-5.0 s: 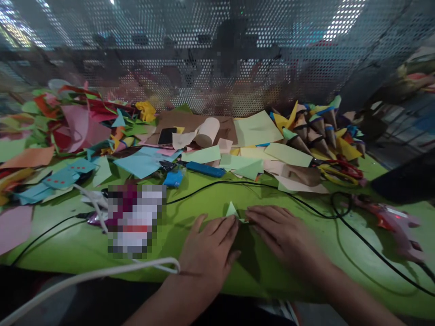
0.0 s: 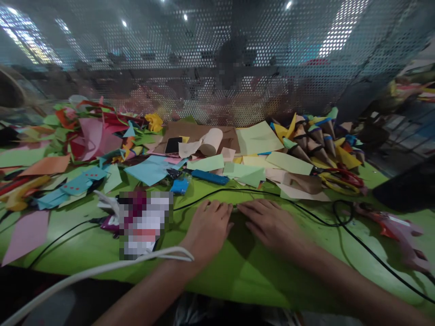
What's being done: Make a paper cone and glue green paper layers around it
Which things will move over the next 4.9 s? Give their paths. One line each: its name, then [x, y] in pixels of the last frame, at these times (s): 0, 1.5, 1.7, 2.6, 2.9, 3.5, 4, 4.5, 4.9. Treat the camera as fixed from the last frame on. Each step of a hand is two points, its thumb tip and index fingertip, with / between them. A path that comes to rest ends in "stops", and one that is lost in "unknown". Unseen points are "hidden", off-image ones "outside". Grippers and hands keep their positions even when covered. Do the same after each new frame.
light green paper triangle: [235, 207] [235, 208] [234, 208] [234, 211] [234, 209] [238, 211] [219, 193] [206, 198] [206, 198]
thin orange pencil: hidden hidden hidden hidden hidden [251, 212] [250, 201] [257, 206] [257, 205]
left hand: [232, 224]/[233, 207] [232, 226]/[233, 208] [233, 228]/[233, 210] [236, 231]/[232, 211] [222, 210]/[222, 186] [232, 215]/[235, 209] [209, 200]/[216, 196] [248, 186]/[246, 175] [249, 186]/[246, 181]
right hand: [250, 223]/[238, 210] [249, 225]/[238, 211] [249, 226]/[238, 212] [248, 228]/[238, 212] [255, 205]/[245, 187] [258, 216]/[254, 217] [266, 208]/[258, 200] [276, 215]/[263, 212] [273, 211]/[267, 212]

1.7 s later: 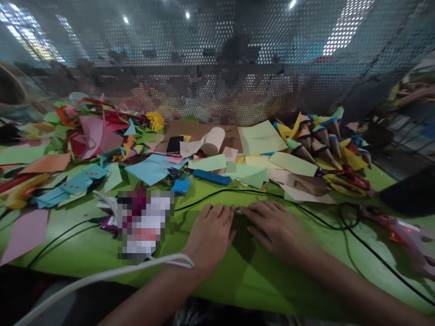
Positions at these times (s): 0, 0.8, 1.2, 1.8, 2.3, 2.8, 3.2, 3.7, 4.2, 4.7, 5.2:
light green paper triangle: [237, 210] [237, 213] [237, 212] [241, 213] [222, 195] [209, 200] stops
light green paper triangle: hidden hidden hidden hidden hidden [258, 178] [258, 182] [260, 171] [257, 205] [237, 231] [240, 228]
thin orange pencil: hidden hidden hidden [254, 214] [253, 203] [260, 208] [260, 208] [263, 197] [262, 212] [253, 210] [253, 222]
left hand: [236, 231]/[236, 212] [238, 234]/[235, 213] [225, 213]/[225, 187] [234, 218]/[238, 212] [211, 202]/[218, 197] [252, 187]/[249, 176] [252, 188]/[248, 182] [253, 180]/[251, 177] [241, 205]/[240, 200] [228, 253]/[239, 240] [222, 236]/[236, 234]
right hand: [252, 229]/[240, 214] [251, 231]/[240, 214] [258, 207]/[248, 189] [261, 219]/[257, 220] [270, 210]/[261, 203] [280, 218]/[266, 215] [277, 214]/[270, 215] [273, 205]/[271, 201] [279, 212]/[274, 213] [262, 222]/[254, 214] [263, 223]/[260, 224]

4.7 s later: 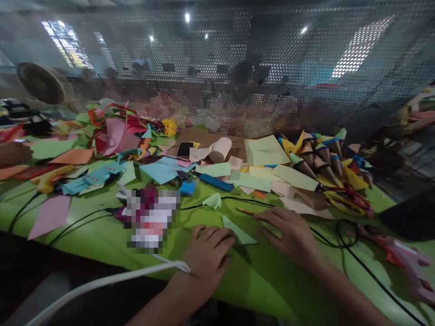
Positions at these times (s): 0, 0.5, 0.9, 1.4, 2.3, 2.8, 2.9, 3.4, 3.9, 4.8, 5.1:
light green paper triangle: [237, 233] [239, 230] [235, 226] [235, 223] [234, 220] [235, 221] [235, 221] [233, 228] stops
thin orange pencil: [253, 215] [252, 225] [239, 238] [248, 238] [250, 233] [251, 233] [250, 233] [246, 240] [245, 240] hidden hidden
left hand: [226, 252]/[237, 242] [222, 236]/[235, 236] [209, 238]/[221, 227] [234, 238]/[240, 238] [239, 236]/[243, 234] [239, 237]/[242, 234] [239, 236]/[242, 234] [234, 244]/[238, 242] [234, 254]/[241, 243] [236, 247]/[240, 232] [231, 250]/[235, 234]
right hand: [260, 227]/[254, 219] [261, 227]/[258, 229] [252, 237]/[249, 239] [261, 241]/[256, 242] [254, 226]/[254, 231] [259, 233]/[251, 232] [257, 234]/[251, 232] [250, 237]/[251, 243] [251, 239]/[248, 242] [256, 247]/[243, 237] [254, 244]/[243, 234]

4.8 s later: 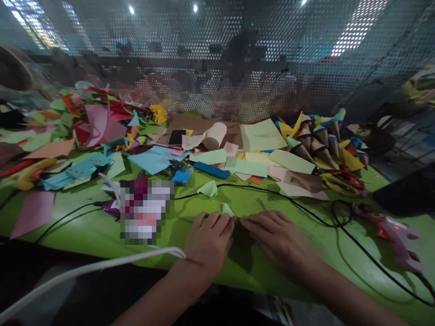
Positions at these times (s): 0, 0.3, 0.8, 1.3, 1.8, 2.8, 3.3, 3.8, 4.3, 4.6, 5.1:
light green paper triangle: [228, 211] [229, 213] [230, 212] [228, 209] [229, 206] [228, 206] [228, 202] [228, 205] [226, 208] stops
left hand: [232, 233]/[236, 219] [228, 237]/[231, 221] [227, 229]/[230, 213] [226, 231]/[229, 213] [225, 222]/[227, 206] [229, 227]/[226, 207] [227, 222]/[225, 202] [228, 227]/[225, 205] [230, 237]/[226, 211] stops
right hand: [253, 233]/[239, 223] [251, 229]/[239, 220] [250, 224]/[240, 211] [245, 223]/[235, 211] [244, 221]/[233, 206] [242, 225]/[231, 208] [240, 221]/[231, 204] [240, 224]/[231, 207] [240, 228]/[229, 211] stops

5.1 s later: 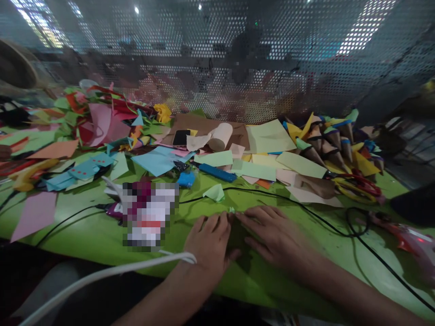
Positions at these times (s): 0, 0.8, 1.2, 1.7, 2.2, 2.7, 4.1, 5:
light green paper triangle: [232, 211] [232, 208] [233, 206] [231, 212] [232, 210] [236, 205] [222, 174] [210, 183]
thin orange pencil: hidden hidden hidden hidden hidden hidden [280, 167] [265, 163]
left hand: [238, 241]/[233, 217] [236, 236]/[230, 212] [236, 235]/[230, 211] [239, 245]/[231, 217] [237, 242]/[231, 214] [232, 223]/[228, 199] [211, 174]/[214, 173] [202, 186]/[203, 187]
right hand: [247, 233]/[235, 215] [246, 230]/[234, 212] [247, 229]/[235, 211] [245, 236]/[233, 215] [245, 232]/[233, 213] [249, 210]/[240, 194] [289, 178]/[283, 171] [254, 174]/[254, 173]

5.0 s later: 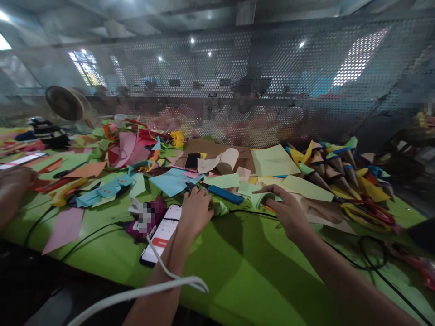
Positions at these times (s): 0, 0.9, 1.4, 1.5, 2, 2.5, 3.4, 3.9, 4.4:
light green paper triangle: [219, 204] [261, 204] [251, 203] [250, 205] [245, 205] [245, 205] stops
thin green paper stem: hidden [231, 201] [233, 199] [234, 198] [239, 199] [243, 201] [245, 199] stops
left hand: [211, 207]/[212, 207] [228, 203]/[231, 202] [229, 203]/[235, 200] [230, 203]/[236, 200] [240, 201]/[242, 201] [243, 204]/[244, 201] [242, 200]/[238, 197] [242, 202]/[241, 198] [237, 199]/[238, 201]
right hand: [260, 197]/[260, 196] [261, 203]/[260, 201] [255, 202]/[254, 206] [252, 204]/[250, 203] [249, 207]/[247, 208] [252, 207]/[252, 209] [251, 202]/[255, 205] stops

